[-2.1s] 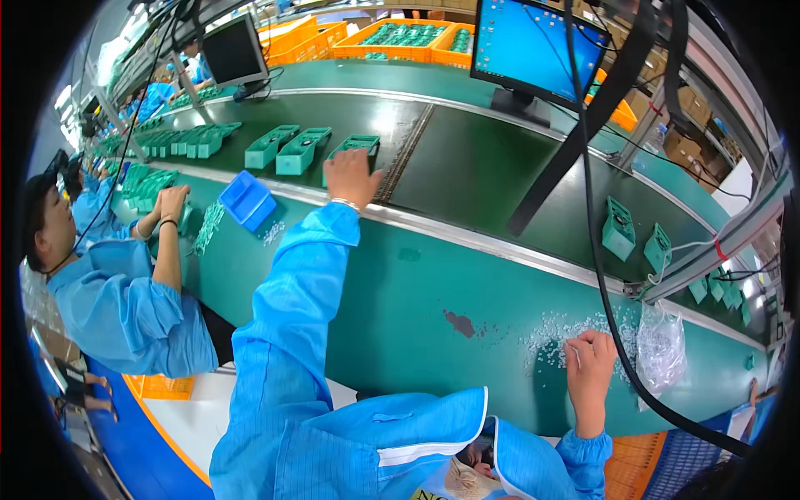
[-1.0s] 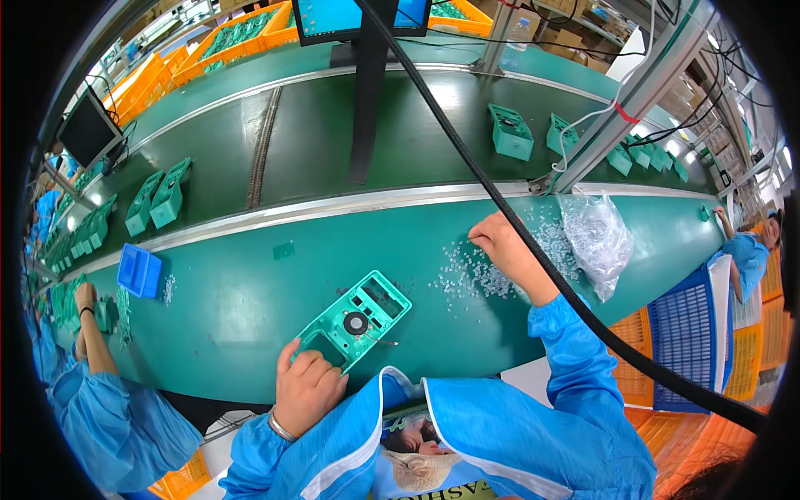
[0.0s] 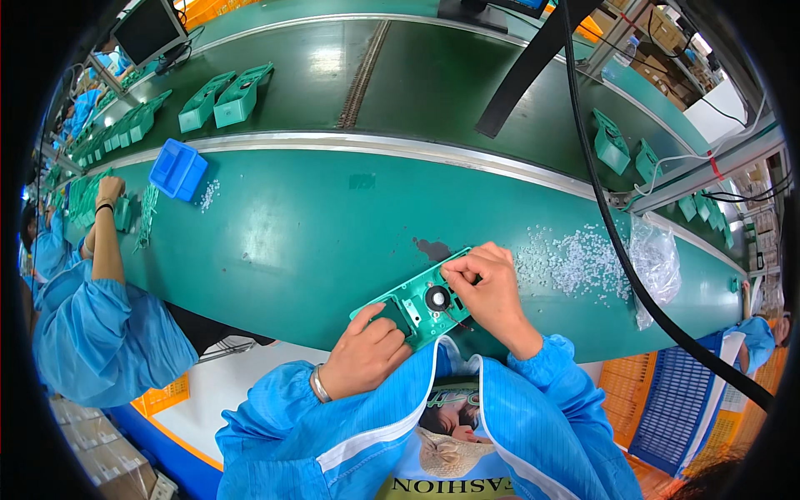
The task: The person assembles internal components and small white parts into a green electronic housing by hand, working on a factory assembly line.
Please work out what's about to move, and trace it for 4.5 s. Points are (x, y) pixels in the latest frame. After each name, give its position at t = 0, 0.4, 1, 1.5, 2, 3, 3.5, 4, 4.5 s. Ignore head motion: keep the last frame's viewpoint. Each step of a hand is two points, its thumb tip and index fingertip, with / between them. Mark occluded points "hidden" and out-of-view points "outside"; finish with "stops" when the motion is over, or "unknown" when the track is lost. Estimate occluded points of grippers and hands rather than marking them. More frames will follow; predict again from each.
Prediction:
left hand: (402, 355)/(400, 349) (396, 359)/(402, 349) (394, 353)/(394, 350) (386, 354)/(384, 353) (391, 355)/(391, 353) (389, 345)/(383, 345) (390, 344)/(387, 342) (391, 343)/(388, 341) (390, 344)/(383, 346)
right hand: (445, 272)/(448, 275) (444, 278)/(444, 276) (471, 281)/(465, 263) (555, 234)/(558, 225) (554, 233)/(555, 230) (453, 326)/(449, 320) (450, 326)/(441, 322) (444, 320)/(442, 315) (444, 320)/(442, 318)

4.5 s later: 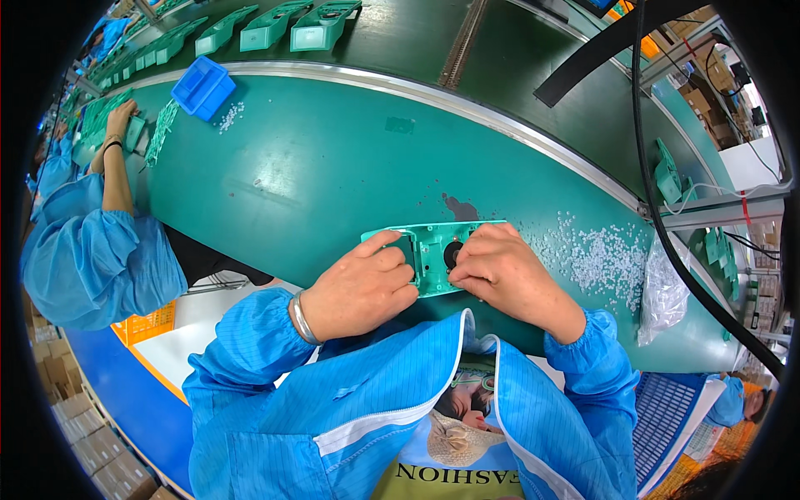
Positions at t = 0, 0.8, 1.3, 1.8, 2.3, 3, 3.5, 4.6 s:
green plastic housing: (434, 257) (505, 122) (584, 78) (593, 103) stops
green plastic housing: (324, 26) (324, 26) (324, 26) (358, 23) (421, 167) (431, 263) (429, 262) (432, 255)
left hand: (398, 300)/(390, 300) (435, 165)/(425, 156) (560, 105)/(556, 79) (344, 45)/(333, 40) (379, 221)/(374, 213) (394, 309)/(395, 307) (394, 310)/(398, 305) (387, 306)/(386, 301)
right hand: (459, 286)/(457, 283) (503, 322)/(501, 298) (520, 321)/(526, 302) (575, 260)/(580, 257) (568, 223)/(569, 218) (470, 240)/(472, 238) (461, 237)/(463, 237) (591, 235)/(594, 231)

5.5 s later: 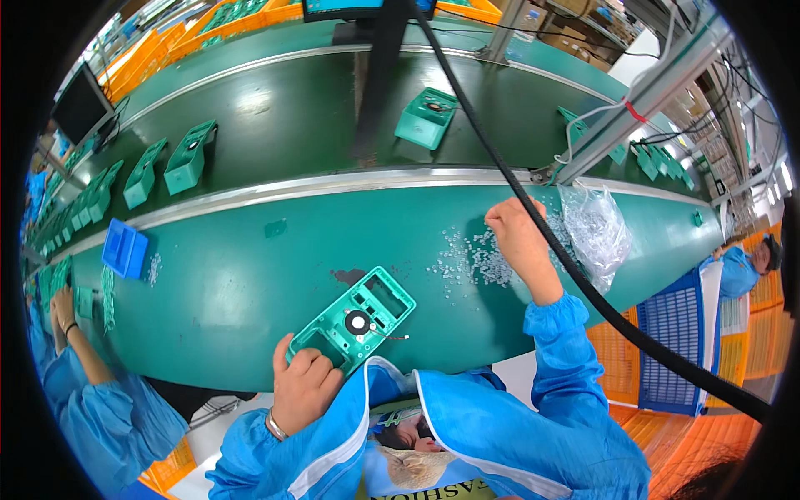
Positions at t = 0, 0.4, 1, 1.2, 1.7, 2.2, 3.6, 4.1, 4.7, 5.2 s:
green plastic housing: (351, 325) (352, 324) (352, 325) (353, 324) (344, 324) (315, 244) (356, 122) stops
green plastic housing: (189, 156) (189, 156) (189, 156) (189, 156) (189, 156) (189, 156) (227, 136) (252, 211) (317, 336) (314, 340)
left hand: (334, 378)/(332, 376) (342, 376)/(338, 375) (343, 375)/(339, 375) (344, 375)/(339, 375) (338, 376)/(334, 375) (304, 302)/(294, 303) (235, 145)/(218, 133) (265, 260)/(254, 273) (349, 380)/(343, 383) (352, 385)/(348, 382)
right hand: (489, 223)/(489, 222) (392, 293)/(394, 289) (382, 340)/(379, 336) (383, 341)/(380, 337) (374, 341)/(372, 337) (490, 237)/(491, 234) (488, 235)/(488, 233) (464, 256)/(467, 251) (334, 288)/(335, 286) (338, 295)/(334, 291)

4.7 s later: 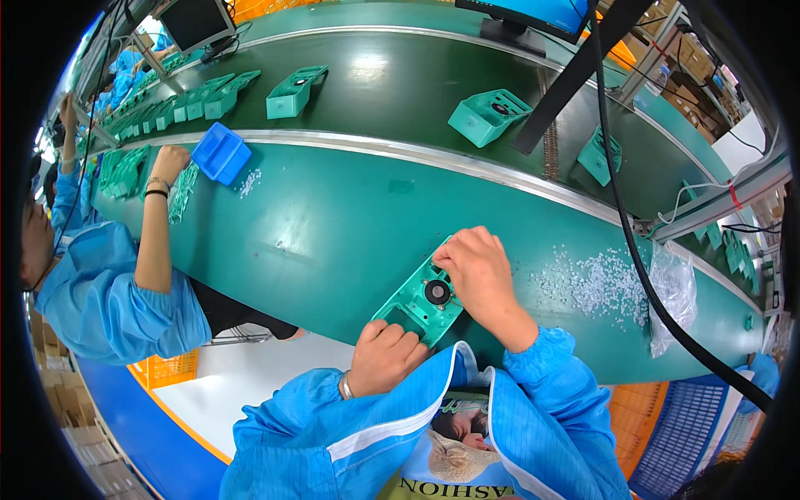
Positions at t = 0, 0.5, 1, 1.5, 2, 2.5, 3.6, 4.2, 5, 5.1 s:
green plastic housing: (422, 300) (424, 303) (415, 293) (421, 280) (421, 276) (423, 277) (425, 276) (430, 275) (421, 275) (421, 275)
left hand: (418, 354)/(411, 354) (418, 359)/(417, 355) (407, 355)/(407, 346) (383, 327)/(382, 319) (380, 321)/(377, 313) (380, 322)/(380, 314) (381, 321)/(380, 314) (391, 320)/(389, 311) stops
right hand: (439, 263)/(441, 261) (442, 271)/(439, 265) (434, 289)/(432, 268) (576, 259)/(576, 257) (568, 253)/(571, 253) (572, 261)/(575, 260) (574, 264)/(577, 261) (485, 296)/(486, 289) (449, 299)/(446, 294) (450, 300)/(447, 295)

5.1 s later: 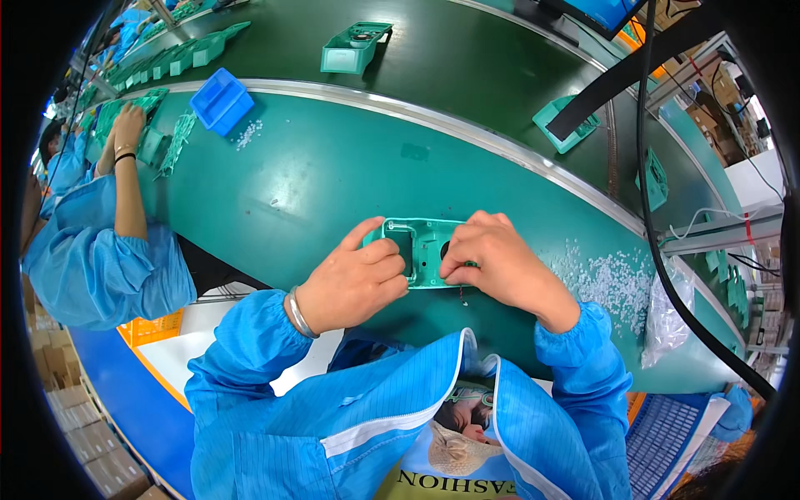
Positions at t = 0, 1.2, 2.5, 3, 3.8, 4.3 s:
green plastic housing: (428, 252) (522, 95) (544, 103) stops
green plastic housing: (355, 47) (355, 47) (402, 45) (402, 46) (422, 248) (413, 291)
left hand: (394, 294)/(387, 289) (473, 115)/(463, 111) (395, 74)/(393, 48) (397, 69)/(385, 52) (385, 303)/(379, 300) (392, 341)/(395, 335)
right hand: (454, 282)/(451, 277) (588, 258)/(590, 254) (585, 253)/(587, 252) (590, 255)/(591, 254) (510, 261)/(513, 258) (443, 244)/(443, 243)

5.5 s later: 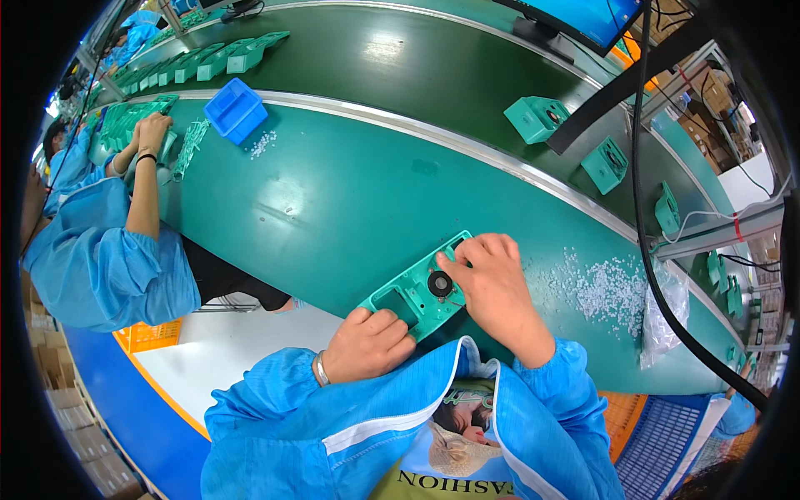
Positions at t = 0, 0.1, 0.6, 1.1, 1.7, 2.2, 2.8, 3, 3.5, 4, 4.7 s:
green plastic housing: (421, 292) (421, 291) (382, 260) (383, 263) (384, 266) (394, 276) (392, 277) (392, 278) (391, 275) (403, 263) (468, 90)
left hand: (400, 350)/(402, 341) (397, 347)/(399, 340) (361, 323)/(357, 321) (365, 322)/(358, 321) (366, 325)/(360, 322) (368, 323)/(360, 322) (369, 323)/(363, 320) (370, 324)/(364, 320) (367, 320)/(360, 319) (378, 311)/(366, 311) (471, 116)/(464, 109)
right hand: (461, 276)/(444, 263) (470, 271)/(454, 256) (460, 267)/(461, 261) (455, 269)/(457, 264) (462, 271)/(457, 269) (425, 294)/(423, 289) (422, 296)/(420, 291) (421, 294)/(422, 291) (420, 295)/(416, 291) (453, 290)/(443, 274) (528, 343)/(531, 330)

